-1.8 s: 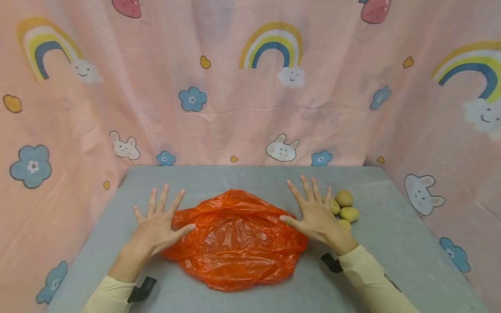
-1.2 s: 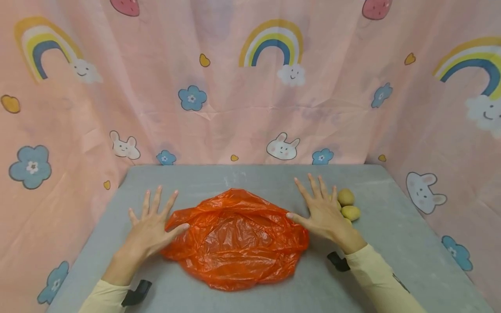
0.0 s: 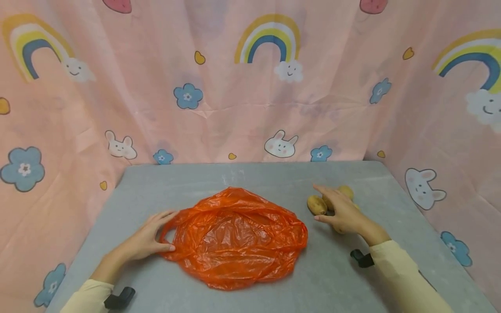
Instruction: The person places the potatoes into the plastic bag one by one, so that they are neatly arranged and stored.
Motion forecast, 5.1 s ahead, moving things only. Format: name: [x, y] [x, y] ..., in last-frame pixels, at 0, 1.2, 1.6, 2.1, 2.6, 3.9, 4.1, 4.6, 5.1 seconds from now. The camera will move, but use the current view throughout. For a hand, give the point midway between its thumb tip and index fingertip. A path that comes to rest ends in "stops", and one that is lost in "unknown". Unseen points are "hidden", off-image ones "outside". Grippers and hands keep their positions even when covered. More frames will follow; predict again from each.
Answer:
pale yellow oval potato: [316, 205] [317, 205] [311, 198] [293, 199] [272, 202] [212, 219] [205, 222] [191, 232] [191, 233]
right hand: [320, 201] [319, 203] [313, 197] [296, 198] [275, 202] [217, 220] [209, 223] [197, 231] [196, 233]

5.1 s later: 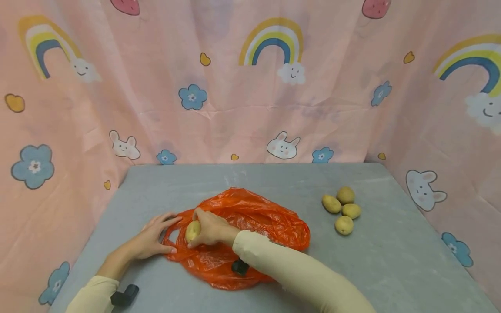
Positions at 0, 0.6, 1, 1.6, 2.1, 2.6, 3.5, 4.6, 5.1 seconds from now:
right hand: [199, 232] [198, 233] [205, 223] [231, 213] [254, 204] [284, 199] [325, 190] [334, 197] [334, 203]

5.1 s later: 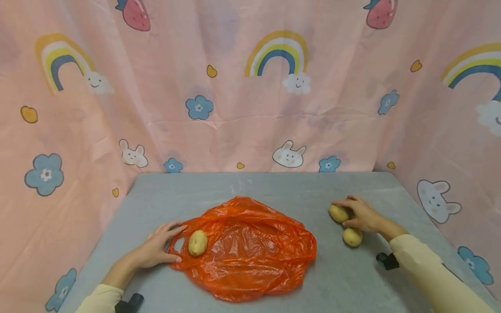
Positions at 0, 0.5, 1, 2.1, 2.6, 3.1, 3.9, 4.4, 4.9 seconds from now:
smooth yellow oval potato: [338, 213] [338, 206] [331, 203] [295, 210] [278, 218] [262, 220] [232, 230] [221, 233] [214, 239]
right hand: [341, 213] [340, 206] [333, 202] [299, 209] [283, 218] [268, 222] [239, 231] [227, 234] [221, 239]

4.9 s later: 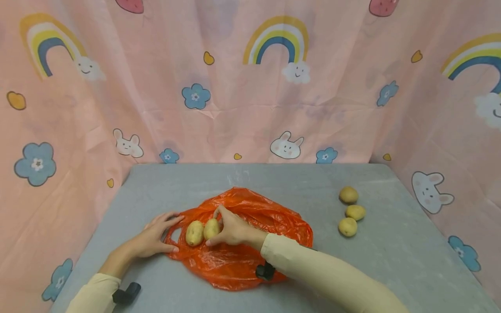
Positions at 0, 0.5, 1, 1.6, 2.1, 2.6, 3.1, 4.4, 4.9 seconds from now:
right hand: [218, 230] [218, 234] [218, 236] [217, 237] [216, 236] [219, 229] [228, 225] [284, 205] [306, 196]

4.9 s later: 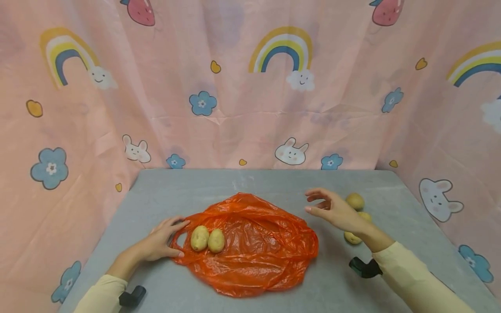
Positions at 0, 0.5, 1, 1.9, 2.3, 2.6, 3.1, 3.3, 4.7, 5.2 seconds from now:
round brownish potato: [355, 202] [355, 202] [355, 202] [355, 202] [355, 202] [354, 201] [354, 200] [354, 199] [307, 197] [288, 208]
right hand: [311, 201] [330, 197] [345, 190] [360, 190] [361, 196] [359, 197] [358, 197] [357, 195] [311, 196] [291, 206]

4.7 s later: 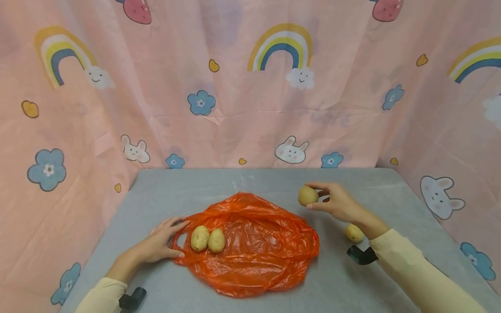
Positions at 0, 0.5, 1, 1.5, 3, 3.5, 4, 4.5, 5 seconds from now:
round brownish potato: [308, 197] [288, 207] [270, 213] [253, 224] [233, 238] [233, 238] [234, 239] stops
right hand: [312, 195] [292, 205] [275, 211] [257, 222] [238, 237] [238, 238] [238, 238] [238, 235] [242, 226]

